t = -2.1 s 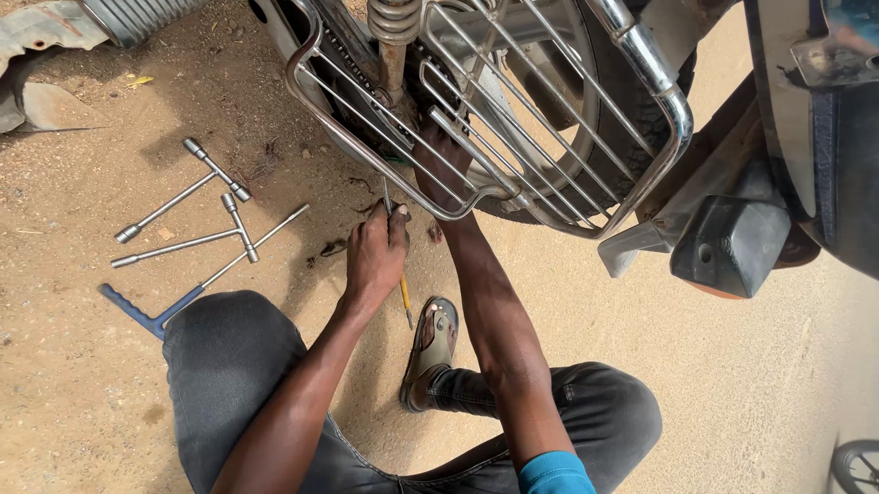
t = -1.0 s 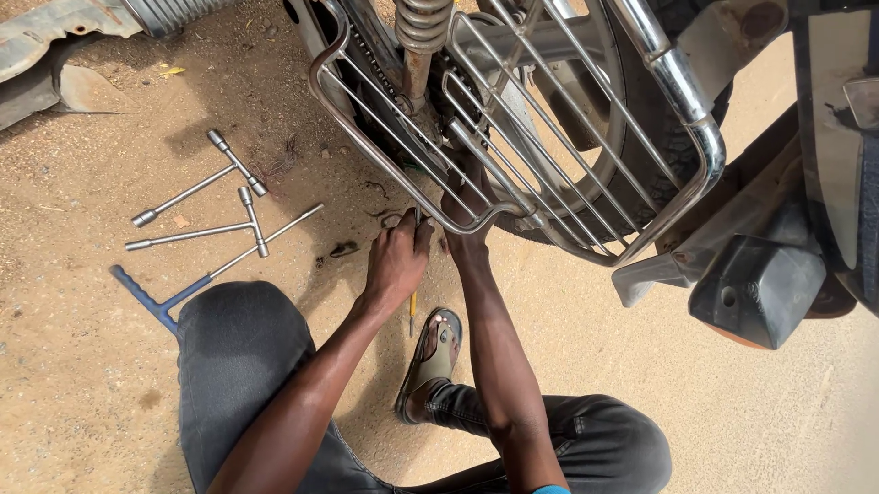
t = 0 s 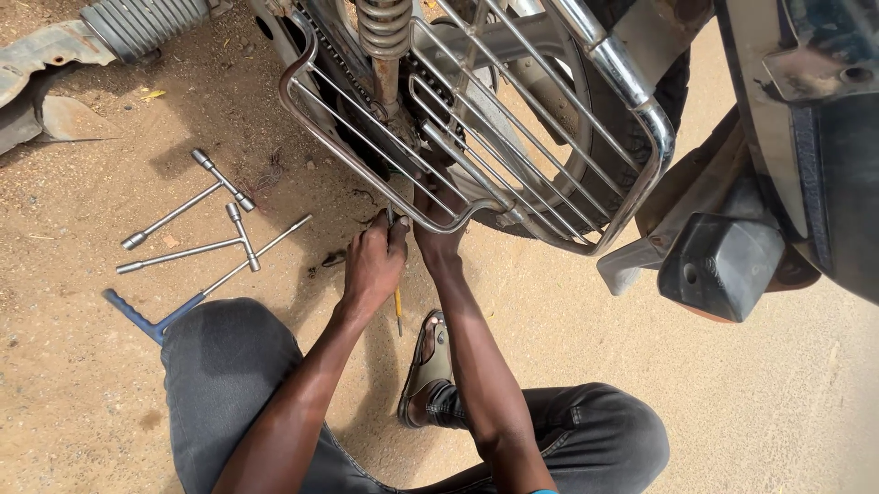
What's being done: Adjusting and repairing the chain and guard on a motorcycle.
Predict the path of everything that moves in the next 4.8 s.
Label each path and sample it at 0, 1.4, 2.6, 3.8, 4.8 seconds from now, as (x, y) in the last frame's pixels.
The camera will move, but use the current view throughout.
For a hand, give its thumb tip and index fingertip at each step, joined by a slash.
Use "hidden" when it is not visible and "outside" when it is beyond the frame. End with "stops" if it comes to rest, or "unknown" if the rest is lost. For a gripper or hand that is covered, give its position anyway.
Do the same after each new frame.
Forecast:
long thin yellow screwdriver: (396, 272) (476, 252) (452, 231) (466, 215) (458, 209)
left hand: (401, 224)/(399, 231) (391, 144)/(358, 118) (391, 161)/(378, 145) (382, 159)/(382, 148) (424, 153)/(408, 160)
right hand: (418, 177)/(423, 163) (464, 220)/(459, 214) (455, 237)/(451, 231) (464, 212)/(465, 190) (459, 215)/(456, 180)

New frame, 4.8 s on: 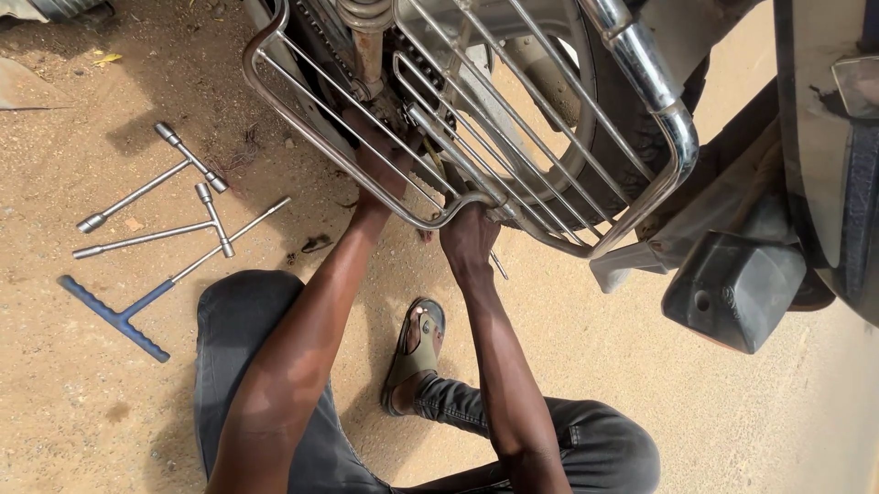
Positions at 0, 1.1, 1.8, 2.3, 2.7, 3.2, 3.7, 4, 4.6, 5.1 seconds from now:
long thin yellow screwdriver: (456, 200) (455, 189) (426, 253) (396, 258) (384, 254) (381, 242) (380, 247) (391, 250) (424, 181) (432, 190)
left hand: (422, 139)/(406, 144) (410, 126)/(359, 92) (426, 170)/(422, 178) (417, 171)/(412, 159) (403, 162)/(392, 163) (401, 157)/(395, 150) (398, 161)/(400, 155) (404, 159)/(402, 154) (393, 141)/(363, 116) (390, 139)/(365, 112)
right hand: (457, 207)/(455, 169) (452, 193)/(457, 196) (432, 247)/(433, 225) (489, 454)/(484, 442) (480, 487)/(465, 459) (465, 471)/(455, 450) (452, 444)/(434, 424) (411, 311)/(423, 260) (433, 201)/(435, 193) (438, 203)/(435, 198)

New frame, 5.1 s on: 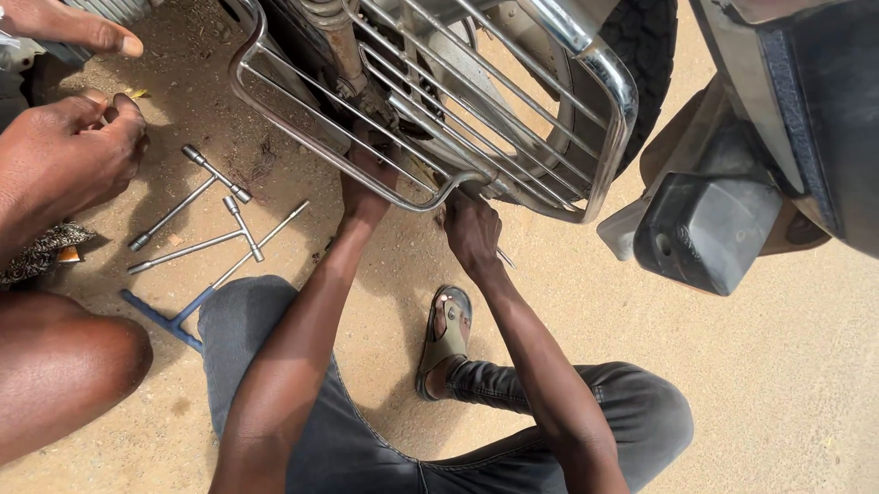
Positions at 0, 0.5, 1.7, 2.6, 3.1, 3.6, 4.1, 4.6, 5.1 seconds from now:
long thin yellow screwdriver: (446, 192) (449, 191) (478, 205) (464, 203) (445, 201) (439, 197) (441, 198) (438, 196) (433, 201)
left hand: (396, 149)/(369, 127) (398, 152)/(379, 134) (424, 165)/(395, 128) (390, 174)/(371, 141) (363, 180)/(349, 136) (364, 172)/(349, 135) (365, 181)/(347, 132) (358, 182)/(348, 133) (356, 190)/(344, 130)
right hand: (454, 205)/(450, 200) (459, 195)/(454, 197) (470, 188)/(472, 181) (461, 197)/(460, 190) (451, 198)/(448, 189) (444, 207)/(442, 210) (448, 203)/(438, 172) (443, 206)/(444, 204) (439, 213)/(438, 216)

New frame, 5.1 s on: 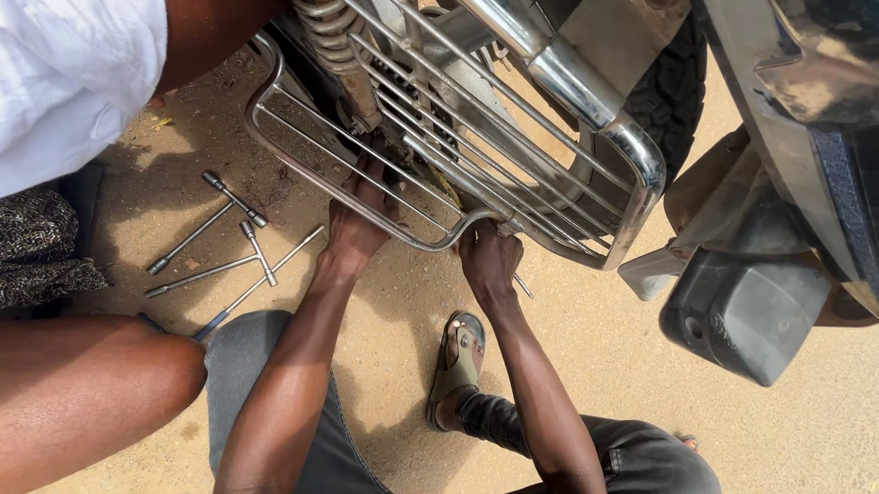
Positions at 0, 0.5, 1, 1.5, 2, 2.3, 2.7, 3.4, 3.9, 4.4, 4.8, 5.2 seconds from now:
long thin yellow screwdriver: (466, 213) (459, 207) (456, 206) (454, 208) (455, 208) (452, 205) (438, 220) (396, 256) (389, 258) (382, 260) (395, 264) (429, 294)
left hand: (390, 204)/(379, 144) (380, 201)/(375, 142) (392, 193)/(377, 140) (390, 198)/(378, 145) (385, 205)/(377, 148) (392, 200)/(379, 151) (410, 198)/(387, 159) (373, 215)/(370, 188) (385, 210)/(372, 196) (374, 208)/(375, 198) (398, 208)/(395, 200) (262, 224)/(260, 210)
right hand: (471, 226)/(470, 228) (473, 212)/(470, 229) (468, 222)/(465, 225) (462, 214)/(462, 218) (467, 218)/(463, 228) (463, 213)/(464, 230) (451, 232)/(444, 238) (420, 158)/(424, 158) (417, 130)/(416, 149) (422, 139)/(424, 143) (443, 119)/(448, 137) (422, 104)/(417, 109)

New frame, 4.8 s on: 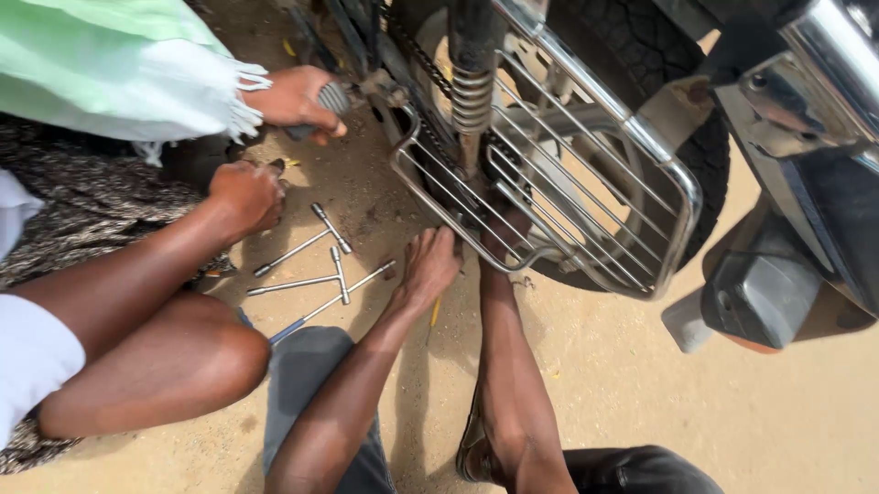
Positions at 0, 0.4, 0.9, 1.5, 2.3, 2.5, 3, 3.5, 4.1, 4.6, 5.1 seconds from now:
long thin yellow screwdriver: (437, 305) (460, 341) (421, 287) (412, 288) (412, 290) (411, 290) (411, 285) (452, 296) (464, 326) (462, 349) (457, 349)
left hand: (448, 257)/(446, 250) (329, 255)/(329, 244) (428, 249)/(421, 233) (421, 254)/(422, 248) (427, 254)/(421, 247) (422, 253)/(418, 247) (419, 249)/(419, 243) (447, 236)/(447, 234) (460, 228)/(462, 223) (476, 253)/(468, 243) (469, 245)/(462, 237)
right hand: (494, 192)/(495, 207) (483, 177)/(477, 180) (474, 185)/(470, 186) (482, 204)/(484, 204) (477, 199)/(477, 204) (478, 198)/(471, 205) (477, 193)/(471, 192) (446, 274)/(448, 266) (463, 329)/(462, 323) (461, 344)/(457, 339) (453, 352)/(449, 342)

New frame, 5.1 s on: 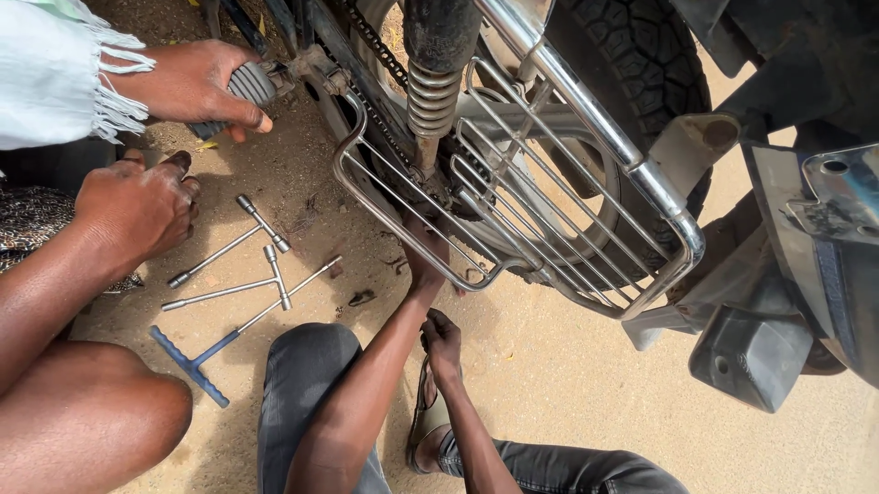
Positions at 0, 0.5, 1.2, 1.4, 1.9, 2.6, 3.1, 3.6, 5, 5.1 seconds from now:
long thin yellow screwdriver: (427, 318) (438, 303) (485, 261) (487, 258) (483, 265) (472, 264) (465, 246) (468, 248) (455, 230) (455, 231)
left hand: (446, 214)/(439, 205) (459, 228)/(441, 205) (404, 216)/(437, 188) (404, 166)/(431, 168) (448, 170)/(453, 180) (408, 198)/(423, 173) (418, 188)/(417, 187) (412, 183)/(422, 166) (401, 167)/(417, 157) (392, 160)/(417, 158)
right hand: (424, 322)/(419, 312) (436, 303)/(432, 294) (472, 244)/(476, 219) (472, 236)/(474, 222) (466, 232)/(471, 226) (450, 227)/(455, 226) (449, 227)/(455, 241) (444, 218)/(446, 205) (447, 217)/(448, 241) (445, 215)/(446, 239)

